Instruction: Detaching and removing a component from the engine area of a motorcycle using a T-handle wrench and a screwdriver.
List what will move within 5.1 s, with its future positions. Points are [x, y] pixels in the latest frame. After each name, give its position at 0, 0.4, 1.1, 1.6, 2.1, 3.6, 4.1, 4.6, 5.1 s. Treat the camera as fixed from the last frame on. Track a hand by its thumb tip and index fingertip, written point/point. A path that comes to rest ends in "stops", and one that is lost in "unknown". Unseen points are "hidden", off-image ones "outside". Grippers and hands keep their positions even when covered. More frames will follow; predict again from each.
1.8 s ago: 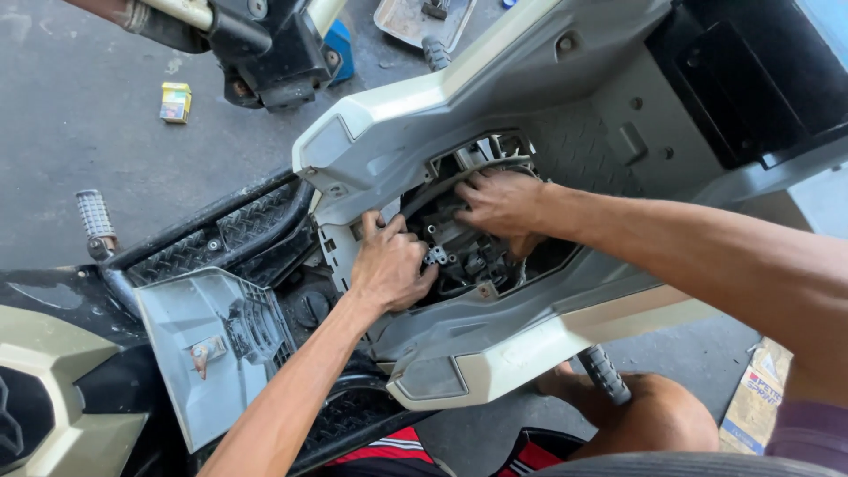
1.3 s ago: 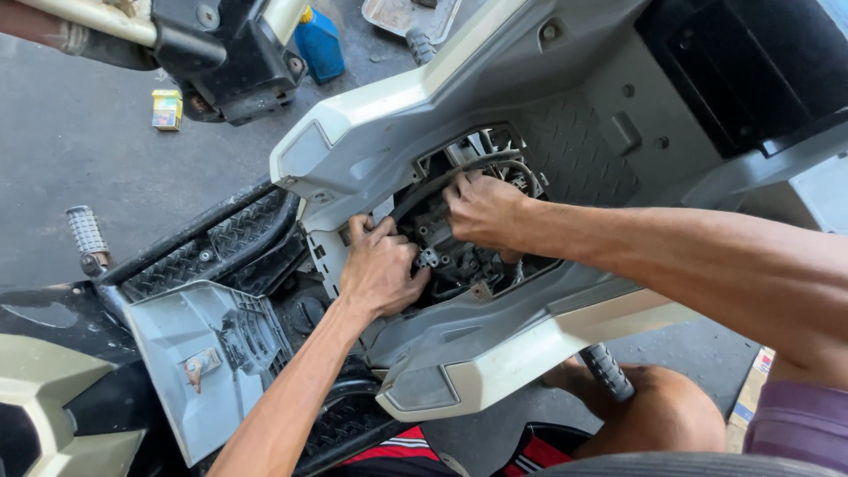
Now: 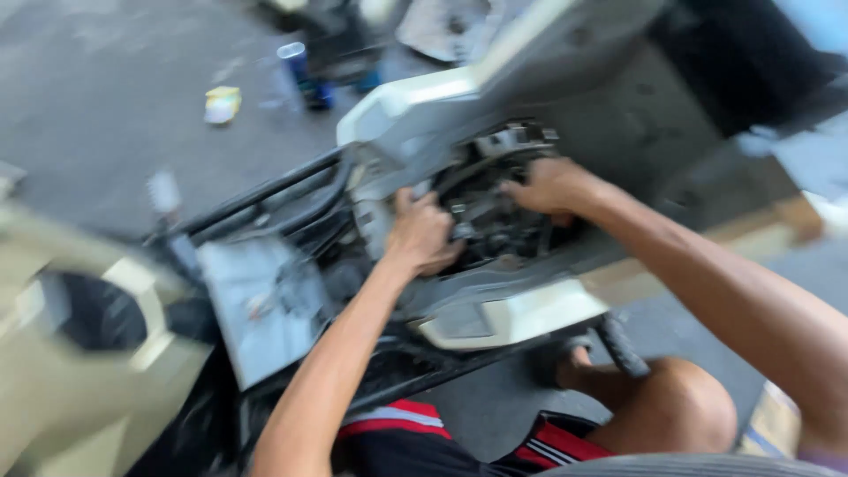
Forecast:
slim silver screwdriver: hidden hidden [345, 375] [323, 381] [317, 391] [453, 124] [459, 112] [522, 60] [503, 136]
grey metal throttle body with intake manifold: [485, 220] [485, 213] [490, 215] [488, 219] [488, 221] [502, 222] stops
left hand: [463, 240]/[444, 238] [464, 241]/[442, 233] [340, 397]/[340, 375] [316, 398]/[291, 390] [296, 412]/[280, 387] [531, 175]/[505, 154] [515, 161]/[514, 167] [527, 161]/[515, 164] [503, 177]/[500, 192]
right hand: [505, 188]/[536, 202] [496, 210]/[515, 183] [499, 183]/[533, 149] [511, 175]/[539, 141] [511, 186]/[525, 148] [474, 153]/[449, 105] [463, 144]/[445, 97] [504, 67]/[498, 70] [493, 143]/[477, 143]

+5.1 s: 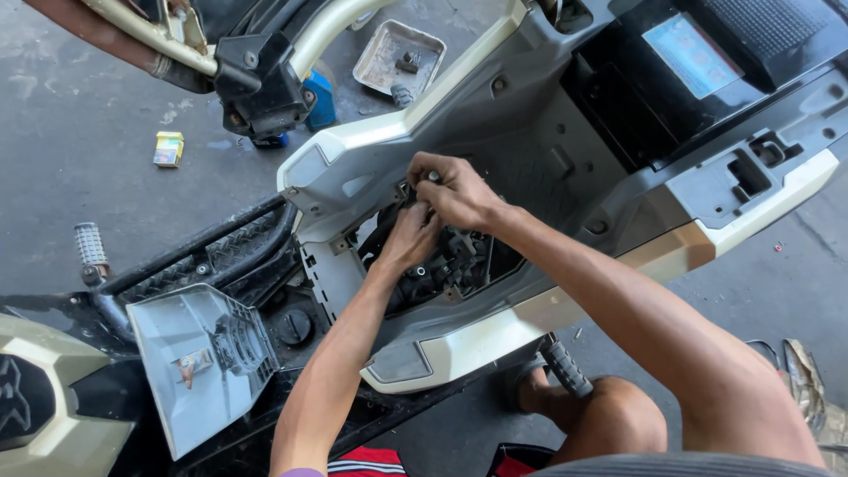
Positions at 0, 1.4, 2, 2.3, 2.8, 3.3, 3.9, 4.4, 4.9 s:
slim silver screwdriver: [433, 179] [416, 156] [403, 177] [426, 164] [440, 154] [387, 191] [381, 192] [386, 202] [354, 211]
left hand: [440, 215]/[440, 229] [450, 213]/[446, 191] [442, 214]/[443, 197] [449, 209]/[449, 205] [451, 222]/[459, 201] [450, 235]/[441, 213] [381, 263]/[378, 256] [386, 226]/[396, 231] [391, 200]/[389, 207]
right hand: [423, 186]/[408, 187] [404, 160]/[384, 175] [393, 178]/[377, 191] [416, 171]/[402, 171] [421, 159]/[403, 167] [378, 192]/[360, 196] [373, 190]/[355, 191] [375, 203]/[355, 211] [352, 218]/[351, 224]

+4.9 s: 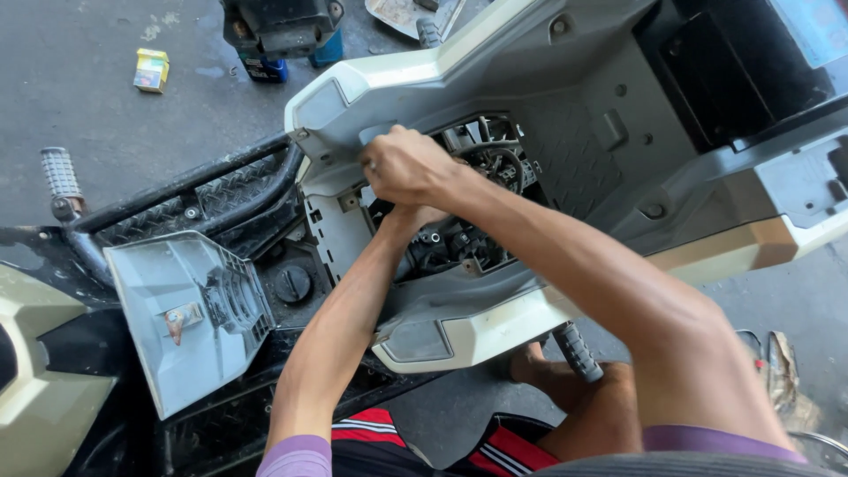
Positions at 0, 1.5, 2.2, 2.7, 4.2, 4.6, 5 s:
slim silver screwdriver: [371, 164] hidden [438, 408] stops
grey metal throttle body with intake manifold: [460, 229] [460, 229] [460, 229] [460, 229] [440, 217] [438, 221] [441, 225]
left hand: [406, 155]/[403, 162] [476, 170]/[465, 193] [489, 173]/[492, 140] [482, 153]/[485, 157] [389, 207]/[403, 186] [381, 227]/[391, 210] [422, 254]/[396, 235]
right hand: [368, 173]/[364, 179] [716, 121]/[729, 142] [442, 396]/[437, 394] [433, 403]/[426, 400] [435, 248]/[413, 212] [431, 252]/[418, 216] [429, 237]/[426, 211]

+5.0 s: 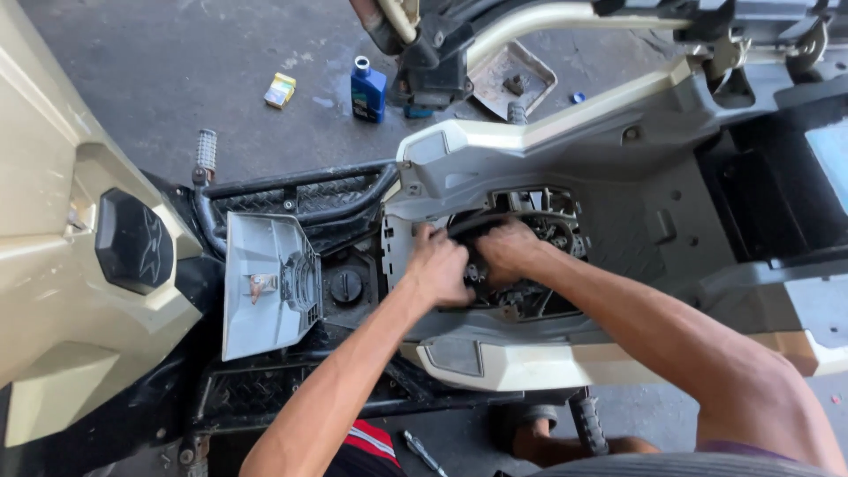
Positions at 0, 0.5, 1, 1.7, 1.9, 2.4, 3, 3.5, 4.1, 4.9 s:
right hand: [483, 276]/[485, 255] [489, 280]/[495, 263] [484, 284]/[492, 260] [486, 277]/[491, 256] [486, 275]/[492, 258] [497, 276]/[492, 256] [494, 274]/[493, 255] [500, 274]/[500, 261] [502, 276]/[500, 259] [491, 273]/[494, 253]

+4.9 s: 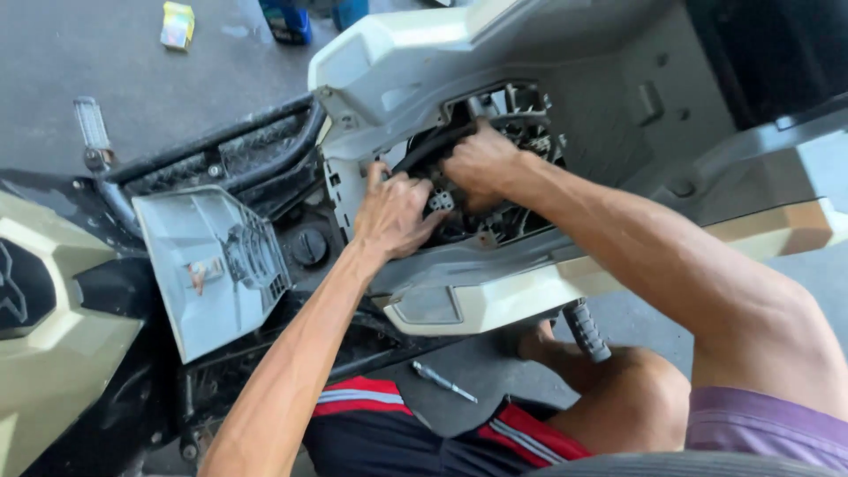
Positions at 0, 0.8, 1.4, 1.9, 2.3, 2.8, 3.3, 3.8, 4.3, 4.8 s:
grey metal throttle body with intake manifold: [466, 191] [468, 188] [465, 185] [465, 186] [467, 192] [483, 176] [487, 175] [485, 179] [483, 177] [477, 178]
left hand: [445, 217]/[425, 202] [443, 217]/[421, 204] [460, 210]/[423, 212] [469, 214]/[431, 216] [469, 213]/[431, 209] [465, 192]/[441, 204] [462, 191]/[444, 203] [463, 189]/[444, 206] [456, 192]/[437, 208] [447, 185]/[436, 202]
right hand: [459, 205]/[459, 181] [526, 211]/[480, 159] [496, 200]/[464, 170] [474, 203]/[427, 158] [462, 209]/[419, 175] [468, 192]/[457, 183] [477, 197]/[480, 182] [480, 193]/[484, 181] [480, 193]/[484, 181] [489, 186]/[492, 176]

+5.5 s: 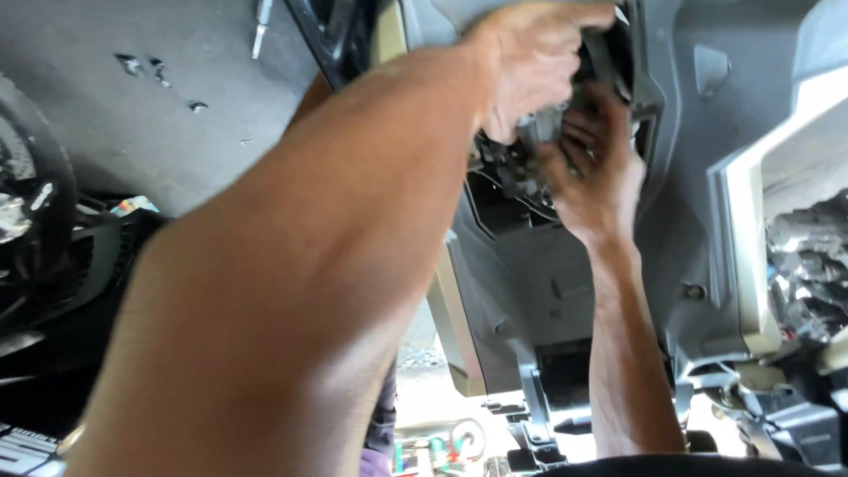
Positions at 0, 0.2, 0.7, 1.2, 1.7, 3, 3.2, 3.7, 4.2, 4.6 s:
left hand: [517, 155]/[544, 85] [505, 130]/[536, 77] [492, 118]/[515, 65] [496, 112]/[502, 74] [491, 122]/[518, 67] [524, 196]/[614, 116] [521, 189]/[608, 124] [525, 178]/[609, 130] [517, 183]/[607, 131] [509, 188]/[597, 130]
right hand: [551, 149]/[590, 90] [608, 201]/[611, 182] [500, 174]/[585, 118] [542, 157]/[564, 129] [533, 155]/[566, 139] [550, 192]/[618, 168] [543, 194]/[601, 171] [543, 201]/[585, 174] [552, 196]/[594, 174] [556, 192]/[591, 178]

